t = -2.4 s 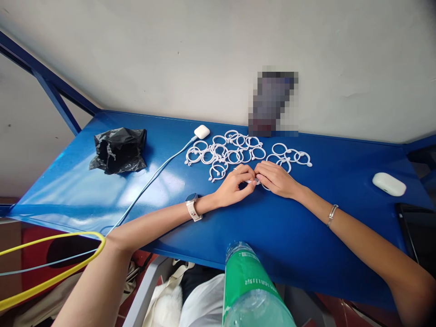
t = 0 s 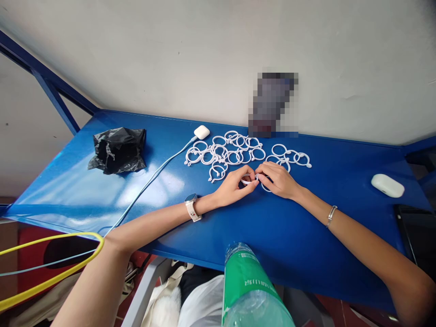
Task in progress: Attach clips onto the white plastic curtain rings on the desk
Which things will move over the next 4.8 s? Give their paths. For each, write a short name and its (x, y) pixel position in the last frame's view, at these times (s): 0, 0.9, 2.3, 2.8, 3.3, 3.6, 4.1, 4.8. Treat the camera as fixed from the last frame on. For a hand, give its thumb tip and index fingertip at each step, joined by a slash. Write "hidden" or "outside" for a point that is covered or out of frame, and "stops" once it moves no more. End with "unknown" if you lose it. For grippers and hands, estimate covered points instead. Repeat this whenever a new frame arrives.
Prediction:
left hand: (260, 182)/(253, 182) (259, 183)/(254, 182) (260, 187)/(254, 191) (260, 189)/(255, 190) (261, 184)/(255, 187) stops

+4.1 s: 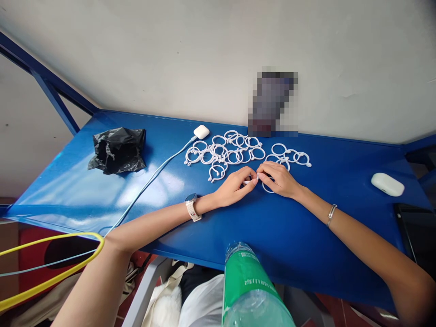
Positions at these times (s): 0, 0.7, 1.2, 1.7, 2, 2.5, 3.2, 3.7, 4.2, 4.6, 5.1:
left hand: (259, 179)/(256, 183) (260, 180)/(256, 184) (261, 181)/(254, 187) (261, 183)/(254, 189) (260, 186)/(254, 190) (261, 188)/(255, 192) (261, 187)/(255, 192) (261, 179)/(255, 189) (262, 182)/(256, 191) stops

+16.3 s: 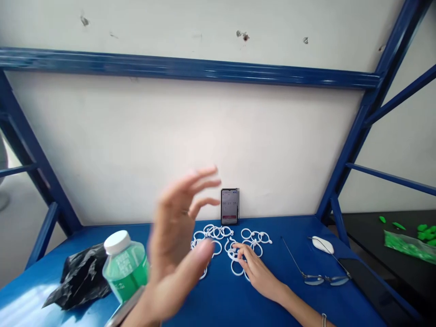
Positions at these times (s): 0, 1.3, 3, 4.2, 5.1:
white plastic curtain ring: (234, 252) (235, 270) (222, 272) stops
thin-framed eyeglasses: (325, 279) (325, 279) (313, 275) (291, 251) (294, 228)
right hand: (240, 259)/(238, 262) (240, 257)/(237, 262) (321, 274)/(316, 246) (292, 246)/(293, 251) (278, 233)/(269, 228)

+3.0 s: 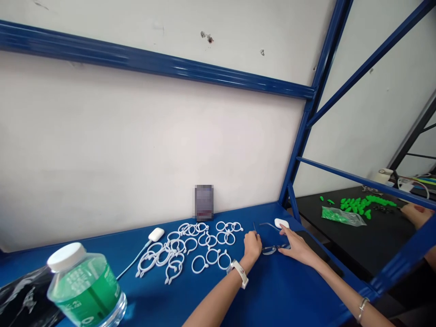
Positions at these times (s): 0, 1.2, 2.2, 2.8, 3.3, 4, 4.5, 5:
white plastic curtain ring: (204, 240) hidden (196, 237) (211, 256) (208, 257) (212, 256) (211, 262) (211, 263)
thin-framed eyeglasses: (274, 248) (258, 232) (261, 213) stops
left hand: (260, 230)/(263, 235) (198, 233)/(202, 230) (200, 240)/(201, 244) (211, 258)/(212, 267) (203, 251)/(207, 263) (216, 268)/(212, 249) (217, 271)/(215, 253) (218, 274)/(215, 256)
right hand: (280, 245)/(277, 225) (259, 229)/(260, 232) (247, 219)/(239, 216) unknown

